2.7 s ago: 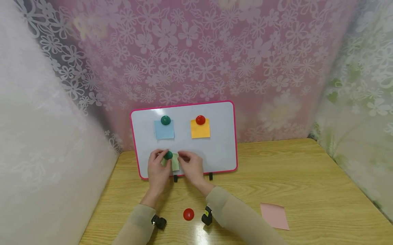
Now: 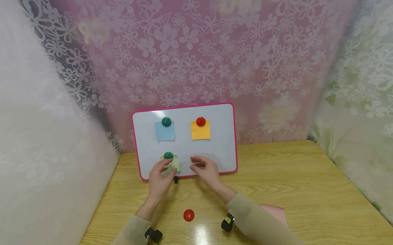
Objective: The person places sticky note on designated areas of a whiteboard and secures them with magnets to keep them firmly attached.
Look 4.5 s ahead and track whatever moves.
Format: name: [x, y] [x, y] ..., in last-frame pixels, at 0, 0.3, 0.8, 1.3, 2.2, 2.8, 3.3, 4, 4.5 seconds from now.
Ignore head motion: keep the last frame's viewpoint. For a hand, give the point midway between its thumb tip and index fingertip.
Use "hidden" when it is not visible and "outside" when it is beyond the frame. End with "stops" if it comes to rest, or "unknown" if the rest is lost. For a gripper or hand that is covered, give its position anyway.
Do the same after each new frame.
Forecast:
left hand: [179, 164] [180, 167] [182, 172] [183, 174] [187, 180] [190, 183] [193, 188] [194, 193] [196, 200]
right hand: [195, 162] [196, 165] [200, 168] [204, 171] [212, 171] [219, 172] [227, 173] [239, 178] [252, 185]

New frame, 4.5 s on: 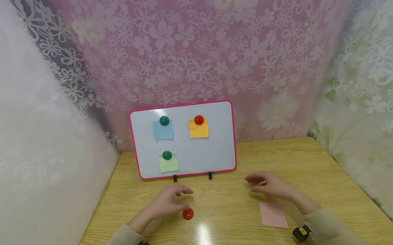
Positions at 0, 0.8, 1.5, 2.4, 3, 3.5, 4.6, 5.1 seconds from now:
pink sticky note: [273, 215] [273, 215] [273, 215] [273, 215] [272, 215] [278, 217] [274, 209] [269, 207]
left hand: [195, 199] [195, 210] [196, 214] stops
right hand: [251, 184] [275, 202] [282, 205] [282, 205] [282, 205] [281, 205] [278, 200] [275, 199]

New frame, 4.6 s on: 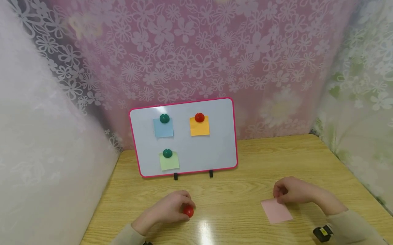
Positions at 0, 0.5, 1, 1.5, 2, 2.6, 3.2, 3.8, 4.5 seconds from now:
red round magnet: [189, 212] [188, 211] [188, 211] [187, 210] [188, 209] [188, 208] [189, 206] [187, 205] [188, 200]
pink sticky note: [277, 211] [272, 208] [269, 207] [268, 205] [267, 205] [265, 204] [260, 201] [253, 199] [240, 195]
left hand: [196, 213] [196, 213] [195, 212] [195, 211] [195, 208] [194, 209] [195, 208] [194, 206] [195, 202]
right hand: [280, 199] [277, 198] [274, 196] [273, 194] [272, 194] [271, 193] [267, 191] [261, 188] [249, 184]

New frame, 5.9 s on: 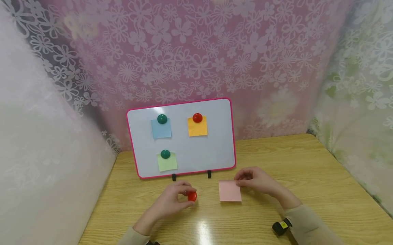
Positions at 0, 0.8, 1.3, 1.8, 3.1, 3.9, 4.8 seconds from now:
red round magnet: [192, 196] [194, 193] [196, 187] [194, 177] [197, 160] [199, 155] [199, 154]
pink sticky note: [230, 191] [223, 189] [220, 184] [217, 177] [204, 163] stops
left hand: [199, 198] [201, 195] [203, 188] [202, 178] [205, 160] [205, 153] [206, 151]
right hand: [240, 181] [232, 179] [230, 175] [227, 169] [211, 154] [209, 152] [209, 151]

